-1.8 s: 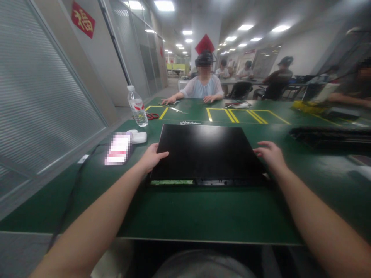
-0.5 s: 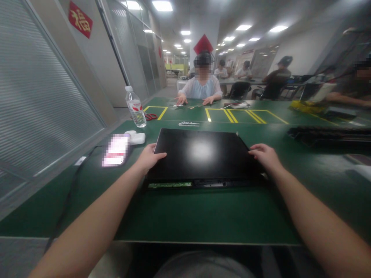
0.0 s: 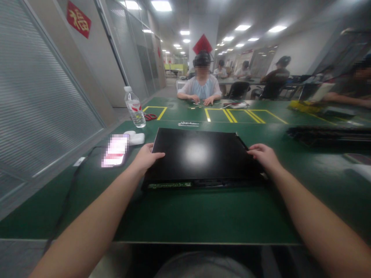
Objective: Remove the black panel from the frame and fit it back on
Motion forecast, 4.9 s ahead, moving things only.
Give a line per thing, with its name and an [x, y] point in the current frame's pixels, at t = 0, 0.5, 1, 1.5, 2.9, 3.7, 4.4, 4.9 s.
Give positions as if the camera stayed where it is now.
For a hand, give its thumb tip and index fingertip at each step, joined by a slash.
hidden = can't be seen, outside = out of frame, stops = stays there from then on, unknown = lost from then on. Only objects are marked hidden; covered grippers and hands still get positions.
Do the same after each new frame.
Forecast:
left hand: [167, 154]/[161, 145] [168, 156]/[161, 146] [167, 155]/[163, 148] [169, 156]/[165, 150] [169, 155]/[163, 147] [168, 154]/[163, 147] [165, 152]/[162, 144] [163, 156]/[163, 152]

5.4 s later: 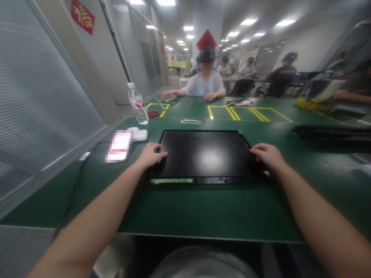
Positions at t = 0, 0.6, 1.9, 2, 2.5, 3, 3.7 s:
right hand: [251, 151]/[252, 153] [250, 150]/[252, 152] [254, 155]/[253, 154] stops

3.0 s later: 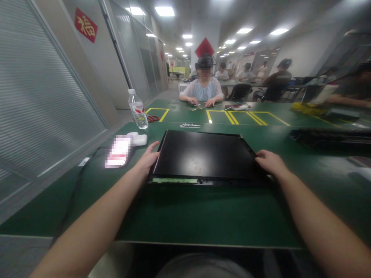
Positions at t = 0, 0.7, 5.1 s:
black flat panel: [206, 154] [205, 154] [277, 142]
left hand: [166, 150]/[158, 143] [167, 153]/[167, 147] [170, 160]/[168, 154]
right hand: [257, 159]/[255, 158] [255, 160]/[254, 158] [288, 153]/[296, 153]

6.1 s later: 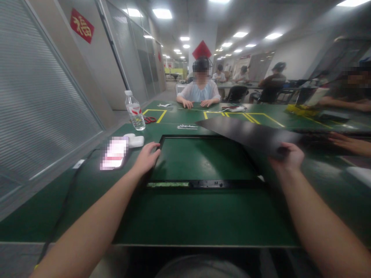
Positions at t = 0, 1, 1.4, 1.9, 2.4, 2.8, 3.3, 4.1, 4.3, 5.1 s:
left hand: [160, 151]/[161, 146] [151, 143]/[155, 137] [150, 143]/[153, 136] [151, 144]/[154, 138] [154, 146]/[156, 139] [157, 147]/[158, 141] [160, 149]/[161, 143] [162, 150]/[163, 145] stops

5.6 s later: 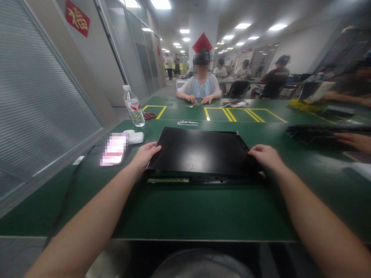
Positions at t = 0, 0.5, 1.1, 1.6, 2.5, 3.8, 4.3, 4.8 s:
left hand: [163, 149]/[164, 142] [163, 148]/[162, 142] [162, 151]/[161, 148] [162, 154]/[161, 150] [161, 155]/[161, 151] [162, 155]/[161, 151] [163, 156]/[163, 151] [175, 177]/[172, 173]

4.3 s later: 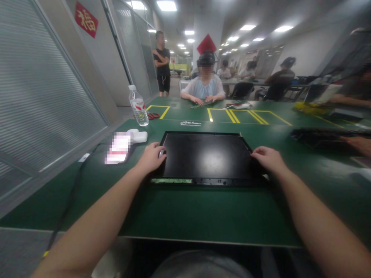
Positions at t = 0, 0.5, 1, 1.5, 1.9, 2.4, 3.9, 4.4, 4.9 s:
left hand: [166, 155]/[166, 150] [177, 177]/[175, 173] [172, 176]/[178, 175] [172, 176]/[180, 174] [173, 175]/[181, 174] [173, 176]/[181, 173] [166, 154]/[166, 154] [158, 154]/[158, 153] [161, 149]/[163, 144]

